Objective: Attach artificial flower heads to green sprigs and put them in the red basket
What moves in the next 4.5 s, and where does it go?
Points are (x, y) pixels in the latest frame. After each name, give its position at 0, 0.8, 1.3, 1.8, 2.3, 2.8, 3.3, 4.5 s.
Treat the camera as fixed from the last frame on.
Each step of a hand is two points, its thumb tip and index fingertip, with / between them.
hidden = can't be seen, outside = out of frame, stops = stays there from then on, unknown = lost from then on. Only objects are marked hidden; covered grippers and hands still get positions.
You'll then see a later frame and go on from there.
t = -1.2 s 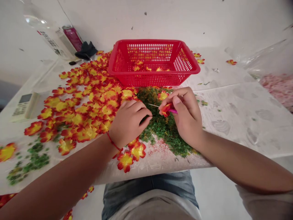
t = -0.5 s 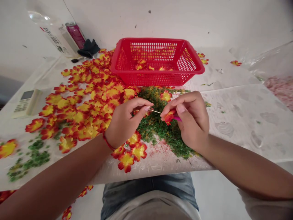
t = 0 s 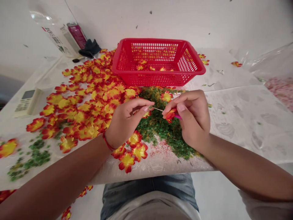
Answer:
pink-handled needle tool: (177, 117) (174, 120) (171, 114) (173, 110) (173, 112) (182, 98) (193, 94) (191, 101)
red and yellow flower head: (170, 116) (166, 120) (161, 113) (159, 111) (159, 113) (145, 88) (161, 61) (161, 61)
left hand: (150, 108)/(154, 105) (155, 115)/(155, 117) (151, 111)/(154, 113) (149, 110)/(152, 113) (150, 111)/(153, 114) (146, 83)/(144, 86) (150, 76)/(150, 78) (152, 118)/(151, 122)
right hand: (178, 105)/(176, 104) (176, 108)/(172, 107) (164, 107)/(172, 113) (162, 111)/(166, 113) (160, 112)/(166, 115) (177, 96)/(180, 100) (178, 92)/(187, 95) (176, 93)/(179, 102)

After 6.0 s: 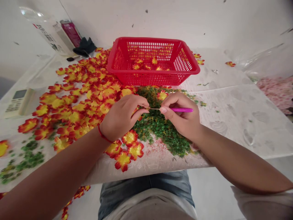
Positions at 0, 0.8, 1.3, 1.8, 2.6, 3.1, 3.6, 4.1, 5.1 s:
pink-handled needle tool: (177, 110) (180, 105) (173, 109) (170, 113) (169, 110) (167, 108) (163, 116) (169, 104) (168, 109)
red and yellow flower head: hidden hidden (143, 108) (144, 107) (146, 106) (149, 107) (154, 116) (161, 105) (160, 109)
red and yellow flower head: hidden hidden hidden hidden hidden hidden hidden (136, 99) (147, 104)
left hand: (146, 109)/(147, 107) (137, 116)/(141, 110) (141, 110)/(143, 103) (146, 112)/(140, 101) (148, 113)/(142, 101) (148, 109)/(142, 101) (154, 115)/(149, 113) (134, 103)/(138, 93) (144, 103)/(137, 95)
right hand: (157, 110)/(163, 113) (173, 93)/(170, 108) (174, 98)/(164, 113) (171, 104)/(165, 110) (168, 101)/(165, 106) (165, 101)/(167, 103) (160, 111)/(154, 106) (171, 93)/(166, 93) (167, 101)/(165, 98)

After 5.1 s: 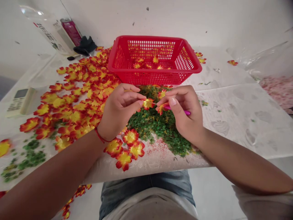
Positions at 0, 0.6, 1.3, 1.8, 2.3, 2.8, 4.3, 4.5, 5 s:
pink-handled needle tool: (169, 108) (165, 113) (166, 118) (175, 102) (173, 105) (174, 108) (173, 111) (171, 112) (172, 105)
red and yellow flower head: (161, 108) (158, 116) (159, 119) (168, 102) (166, 105) (167, 109) (165, 112) (163, 112) (157, 107)
red and yellow flower head: (148, 103) (154, 114) hidden hidden hidden hidden hidden hidden hidden
left hand: (145, 102)/(138, 94) (155, 112)/(148, 107) (155, 115)/(153, 115) (144, 108)/(146, 109) (146, 108)/(146, 110) (145, 104)/(147, 106) (152, 109)/(152, 110) (152, 112)/(155, 113) (148, 105)/(150, 108)
right hand: (169, 100)/(167, 97) (165, 107)/(165, 102) (165, 107)/(158, 105) (175, 89)/(174, 95) (172, 92)/(171, 93) (174, 98)/(174, 97) (171, 100)/(170, 101) (170, 97)/(168, 102) (161, 106)/(166, 106)

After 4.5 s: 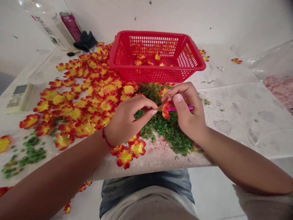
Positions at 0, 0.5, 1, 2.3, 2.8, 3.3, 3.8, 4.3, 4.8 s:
pink-handled needle tool: (174, 109) (176, 103) (174, 104) (182, 96) (194, 107) (193, 108) (186, 107) (187, 108) (185, 109)
red and yellow flower head: (166, 110) (160, 104) (159, 106) (151, 62) stops
left hand: (154, 109)/(157, 111) (149, 103)/(152, 106) (150, 105)/(153, 109) (140, 57)/(140, 32) (147, 107)/(148, 109) (154, 110)/(154, 112) (152, 105)/(152, 107) (157, 105)/(152, 100) (158, 110)/(154, 101)
right hand: (174, 94)/(171, 99) (164, 103)/(169, 104) (163, 108)/(168, 107) (172, 91)/(169, 98) (173, 94)/(180, 109) (174, 93)/(175, 109) (163, 104)/(174, 107) (165, 106)/(176, 109) (164, 106)/(174, 110)

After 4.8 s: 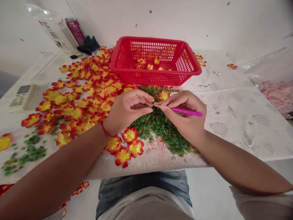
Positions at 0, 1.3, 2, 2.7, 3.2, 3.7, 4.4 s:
pink-handled needle tool: (180, 110) (174, 109) (176, 111) (169, 112) (164, 113) (169, 109) (171, 110)
red and yellow flower head: hidden (138, 100) (149, 104) (155, 109) (156, 112) (161, 109) (163, 110)
red and yellow flower head: hidden hidden hidden hidden hidden (129, 94) (140, 97)
left hand: (156, 111)/(152, 102) (139, 104)/(143, 97) (148, 105)/(144, 97) (155, 108)/(150, 104) (156, 111)/(154, 109) (133, 99)/(137, 94) (138, 98)/(139, 95)
right hand: (161, 107)/(170, 111) (165, 100)/(166, 108) (176, 98)/(174, 107) (172, 103)/(170, 108) (166, 103)/(159, 101) (170, 97)/(167, 97) (174, 98)/(171, 99)

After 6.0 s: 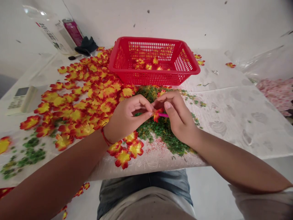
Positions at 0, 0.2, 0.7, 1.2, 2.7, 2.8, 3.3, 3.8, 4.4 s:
pink-handled needle tool: (164, 115) (166, 112) (174, 108) (175, 107) (177, 112) (176, 113) (174, 113) (176, 114) (178, 113)
red and yellow flower head: (157, 114) (158, 110) (165, 109) (166, 108) (168, 113) (166, 114) (165, 114) (167, 115) (168, 114)
left hand: (154, 113)/(151, 112) (151, 108)/(150, 110) (148, 113)/(148, 112) (148, 112)/(148, 114) (151, 107)/(148, 105) (151, 107)/(149, 106) (148, 107)/(152, 107) (150, 112)/(153, 111) (152, 111)/(151, 110)
right hand: (166, 104)/(159, 103) (171, 98)/(163, 100) (180, 89)/(174, 97) (179, 90)/(175, 97) (182, 97)/(178, 102) (180, 98)/(176, 103) (177, 97)/(172, 103) (180, 97)/(176, 103) (183, 95)/(178, 101)

